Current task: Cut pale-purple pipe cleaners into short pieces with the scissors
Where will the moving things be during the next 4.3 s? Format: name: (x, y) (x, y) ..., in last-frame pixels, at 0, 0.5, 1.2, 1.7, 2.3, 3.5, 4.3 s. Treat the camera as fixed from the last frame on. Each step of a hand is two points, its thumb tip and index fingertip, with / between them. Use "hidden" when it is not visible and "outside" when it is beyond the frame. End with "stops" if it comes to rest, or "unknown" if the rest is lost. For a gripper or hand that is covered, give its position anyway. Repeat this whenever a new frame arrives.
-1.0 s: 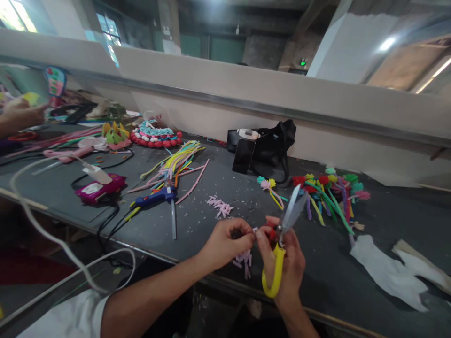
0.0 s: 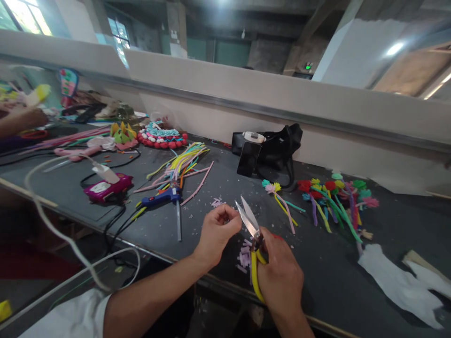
yellow-handled scissors: (254, 246) (277, 244) (288, 235) (290, 230) (274, 227) (254, 243) (254, 245)
short pale-purple pipe cleaner piece: hidden (255, 238) (255, 238) (260, 232) (254, 224) (240, 201) (243, 205)
left hand: (243, 220)/(238, 222) (236, 213)/(235, 215) (247, 228)/(246, 226) (254, 234)/(254, 234) (251, 227)/(250, 232) (242, 208)/(241, 210) (246, 211)/(243, 211)
right hand: (261, 250)/(260, 229) (268, 237)/(272, 228) (277, 229)/(281, 221) (279, 224)/(281, 215) (260, 220)/(266, 210) (253, 238)/(255, 225) (256, 245)/(251, 230)

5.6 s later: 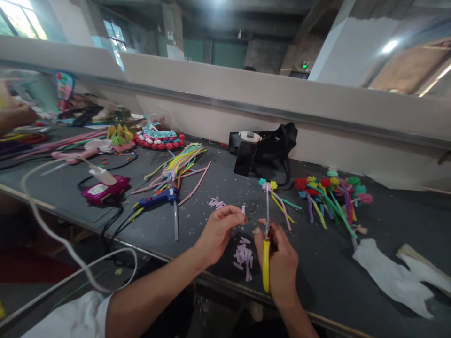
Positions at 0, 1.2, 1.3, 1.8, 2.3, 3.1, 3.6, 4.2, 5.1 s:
yellow-handled scissors: (267, 239) (250, 244) (250, 244) (249, 243) (257, 238) (272, 237) (270, 239) (256, 242) (248, 244)
short pale-purple pipe cleaner piece: (244, 209) (237, 209) (237, 210) (238, 212) (246, 215) (253, 231) (251, 230) (239, 207) (239, 215)
left hand: (246, 217)/(244, 220) (239, 212)/(238, 213) (239, 212)/(238, 214) (241, 216)/(239, 217) (248, 222)/(246, 223) (248, 235)/(250, 238) (253, 233)/(250, 237) (240, 214)/(239, 216) (243, 216)/(242, 216)
right hand: (259, 231)/(262, 223) (250, 242)/(247, 228) (250, 243)/(247, 228) (249, 243)/(247, 227) (253, 235)/(252, 229) (260, 229)/(263, 220) (259, 230)/(260, 220) (253, 237)/(256, 222) (246, 243)/(246, 226)

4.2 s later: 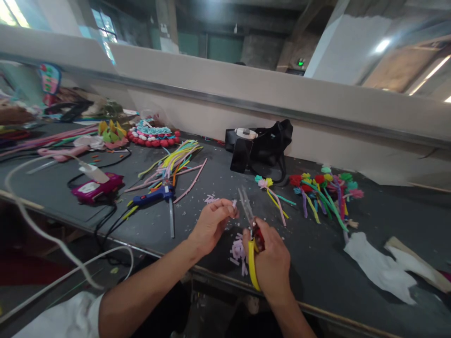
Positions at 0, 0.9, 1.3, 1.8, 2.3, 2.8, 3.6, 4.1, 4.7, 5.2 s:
yellow-handled scissors: (252, 238) (244, 240) (244, 240) (245, 240) (244, 239) (261, 233) (272, 234) (250, 236) stops
short pale-purple pipe cleaner piece: (235, 204) (235, 211) (236, 212) (238, 213) (238, 212) (242, 213) (250, 227) (236, 204) (236, 208) (236, 209)
left hand: (236, 210)/(235, 212) (239, 212)/(238, 213) (240, 213)/(238, 215) (241, 216)/(237, 217) (241, 215)/(238, 218) (243, 217)/(241, 219) (250, 229)/(250, 232) (237, 209)/(237, 210) stops
right hand: (249, 233)/(252, 218) (242, 239)/(242, 223) (242, 239)/(242, 222) (241, 239)/(241, 223) (242, 240)/(242, 223) (251, 225)/(253, 218) (257, 224)/(262, 213) (250, 234)/(252, 219) (248, 237)/(249, 221) (249, 237)/(247, 221)

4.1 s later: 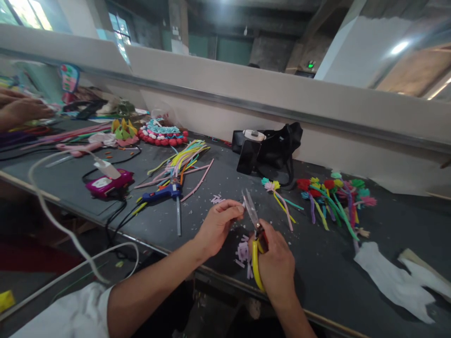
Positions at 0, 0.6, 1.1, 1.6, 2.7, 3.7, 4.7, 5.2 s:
yellow-handled scissors: (256, 238) (253, 239) (252, 239) (252, 238) (257, 240) (256, 242) (288, 236) (288, 236)
left hand: (245, 210)/(244, 211) (244, 212)/(244, 213) (245, 211)/(246, 213) (248, 214)/(247, 217) (242, 207)/(242, 209) (241, 204)/(241, 211) (229, 203)/(229, 206) (248, 226)/(247, 225)
right hand: (256, 235)/(259, 221) (254, 239)/(255, 222) (254, 239)/(253, 223) (255, 239)/(252, 222) (256, 236)/(259, 223) (258, 239)/(258, 228) (272, 225)/(280, 216) (273, 225)/(281, 216)

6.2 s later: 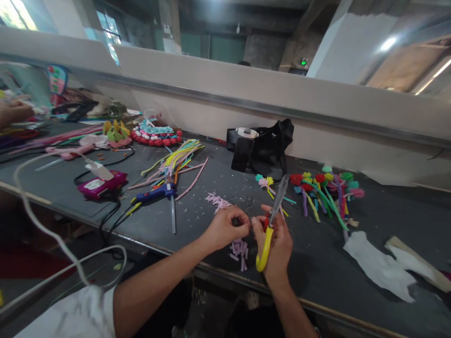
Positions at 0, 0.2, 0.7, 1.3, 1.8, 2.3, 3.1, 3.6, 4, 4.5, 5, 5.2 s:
yellow-handled scissors: (271, 226) (270, 226) (250, 236) (246, 240) (253, 238) (269, 231) (256, 234) (248, 237) (248, 238) (267, 233) (276, 232) (275, 232)
short pale-purple pipe cleaner piece: (250, 222) (250, 222) (229, 196) (227, 196) (228, 197) (247, 219) (237, 202) (229, 198) (230, 196) (242, 212) (249, 227) (249, 228)
left hand: (247, 226)/(247, 229) (248, 226)/(247, 229) (231, 202)/(229, 202) (230, 202)/(227, 203) (231, 204)/(229, 204) (243, 222)/(242, 226) (238, 209)/(238, 209) (232, 203)/(231, 202) (232, 202)/(231, 203) (241, 215)/(241, 219) (250, 230)/(250, 232) (248, 232)/(248, 231)
right hand: (256, 219)/(263, 208) (255, 220)/(263, 210) (245, 231)/(250, 218) (243, 236)/(244, 224) (248, 232)/(251, 223) (252, 223)/(260, 211) (251, 229)/(257, 217) (253, 237)/(250, 222) (254, 238)/(249, 223) (252, 225)/(260, 214) stops

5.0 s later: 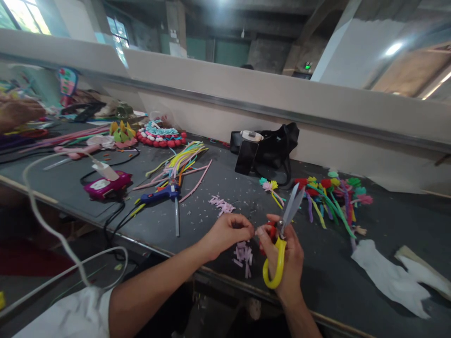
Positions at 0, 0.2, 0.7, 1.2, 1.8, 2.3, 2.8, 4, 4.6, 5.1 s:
yellow-handled scissors: (282, 238) (282, 238) (251, 242) (250, 242) (252, 239) (278, 238) (279, 240) (250, 242) stops
short pale-purple pipe cleaner piece: (255, 232) (255, 233) (234, 200) (234, 201) (237, 202) (255, 231) (253, 233) (234, 201) stops
left hand: (255, 235)/(256, 237) (254, 236)/(254, 236) (235, 204)/(234, 206) (236, 204)/(235, 206) (237, 207)/(237, 208) (250, 233)/(251, 238) (255, 236)/(252, 236) (235, 203)/(236, 206) stops
right hand: (262, 229)/(269, 218) (261, 229)/(267, 218) (253, 239)/(254, 224) (257, 243)/(253, 225) (257, 237)/(257, 225) (260, 230)/(268, 220) (260, 230)/(267, 220) (256, 243)/(253, 226) stops

